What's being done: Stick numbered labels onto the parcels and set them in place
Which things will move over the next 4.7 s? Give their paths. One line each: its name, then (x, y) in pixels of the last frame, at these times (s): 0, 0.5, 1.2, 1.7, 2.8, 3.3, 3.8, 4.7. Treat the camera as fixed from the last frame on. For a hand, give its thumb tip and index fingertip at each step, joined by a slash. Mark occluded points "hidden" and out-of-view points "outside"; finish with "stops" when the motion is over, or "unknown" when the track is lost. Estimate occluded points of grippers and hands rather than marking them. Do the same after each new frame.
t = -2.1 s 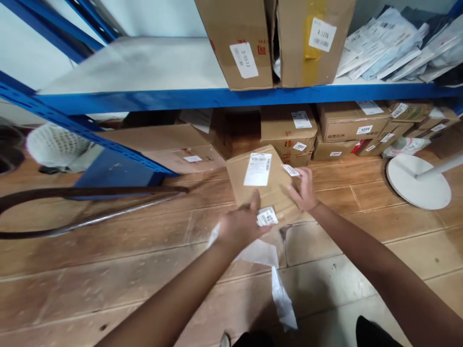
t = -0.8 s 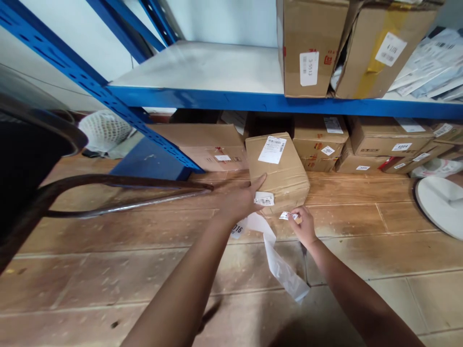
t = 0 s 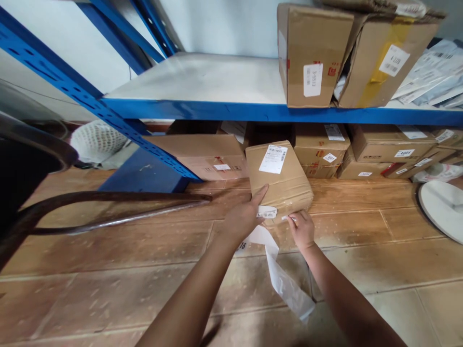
small cardboard box with shipping label: (279, 179) (279, 180) (277, 177) (278, 178) (270, 152) (270, 148) stops
strip of numbered labels: (271, 253) (275, 255) (274, 251) (276, 250) (270, 223) (272, 206) (285, 199) hidden
small white number label: (287, 218) (292, 227) (295, 212) (298, 212) (281, 170) stops
left hand: (260, 219)/(264, 186) (261, 217)/(264, 185) (261, 216)/(264, 184) (262, 215)/(263, 184) (250, 165)/(245, 150) (269, 165)/(245, 141) (301, 161)/(294, 140) unknown
right hand: (288, 216)/(288, 220) (292, 226)/(292, 226) (291, 218)/(293, 219) (296, 212)/(308, 195) (313, 166)/(314, 142) (338, 139)/(342, 141) (336, 145)/(343, 150) (329, 169)/(335, 179)

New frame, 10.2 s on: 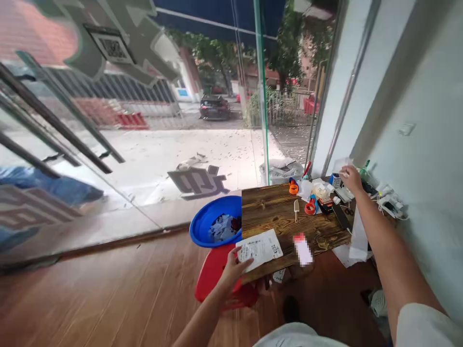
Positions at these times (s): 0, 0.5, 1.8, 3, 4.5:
strip of numbered labels: (354, 207) (319, 183) (314, 188) stops
smartphone: (303, 250) (303, 250) hidden (270, 257) (290, 251)
right hand: (342, 172)/(342, 172) (325, 185)/(324, 182) unknown

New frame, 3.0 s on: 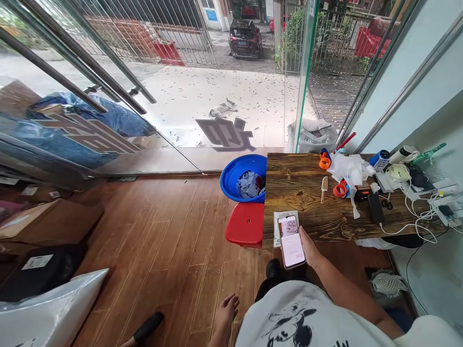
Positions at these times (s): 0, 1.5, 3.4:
strip of numbered labels: (352, 172) (352, 172) (332, 265)
small white envelope parcel: (284, 224) hidden (195, 193)
smartphone: (291, 241) (311, 234) (320, 221)
right hand: (298, 226)/(285, 232) (317, 223)/(311, 227) (349, 226)/(318, 220)

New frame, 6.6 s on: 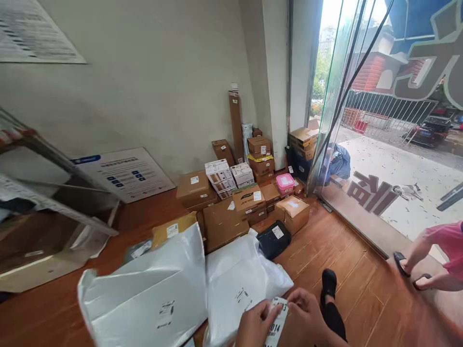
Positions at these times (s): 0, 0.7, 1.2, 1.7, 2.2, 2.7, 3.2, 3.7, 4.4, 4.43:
strip of numbered labels: (275, 323) (303, 223) (296, 222) (296, 227) (299, 238) (294, 240) (292, 245) (294, 253) stops
number label 4013: (279, 307) (300, 209) (294, 213) stops
number label 4014: (274, 329) (303, 221) (295, 221) (296, 226) (299, 236) (292, 238) (290, 242) (293, 248) (286, 231) (286, 231)
left hand: (277, 305)/(272, 323) (303, 216)/(302, 222) (296, 218)/(296, 221) (296, 224)/(295, 228) (298, 237)/(297, 241) (291, 239)/(291, 246) (289, 241)/(290, 246) (291, 245)/(290, 251) (291, 247)/(289, 246) (291, 245)/(288, 244)
right hand: (284, 306)/(284, 307) (301, 217)/(302, 218) (296, 216)/(296, 218) (295, 220)/(295, 221) (298, 212)/(299, 211) (292, 237)/(290, 237) (290, 239)/(290, 242) (293, 248)/(292, 247) (287, 231)/(286, 231) (287, 231)/(286, 231)

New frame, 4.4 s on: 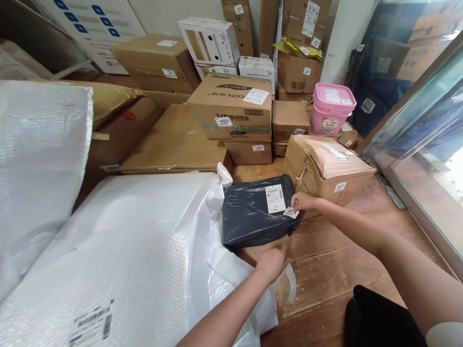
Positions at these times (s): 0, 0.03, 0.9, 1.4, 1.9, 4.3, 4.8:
strip of numbered labels: (288, 281) (289, 275) (265, 300) outside (224, 345) hidden hidden
left hand: (288, 260)/(285, 251) (290, 253)/(285, 245) (278, 340)/(273, 330) (208, 336)/outside (195, 339)/(204, 317) outside outside
right hand: (294, 213)/(292, 212) (295, 212)/(293, 212) (303, 213)/(298, 207) outside/(229, 341) (215, 341)/(225, 330) unknown

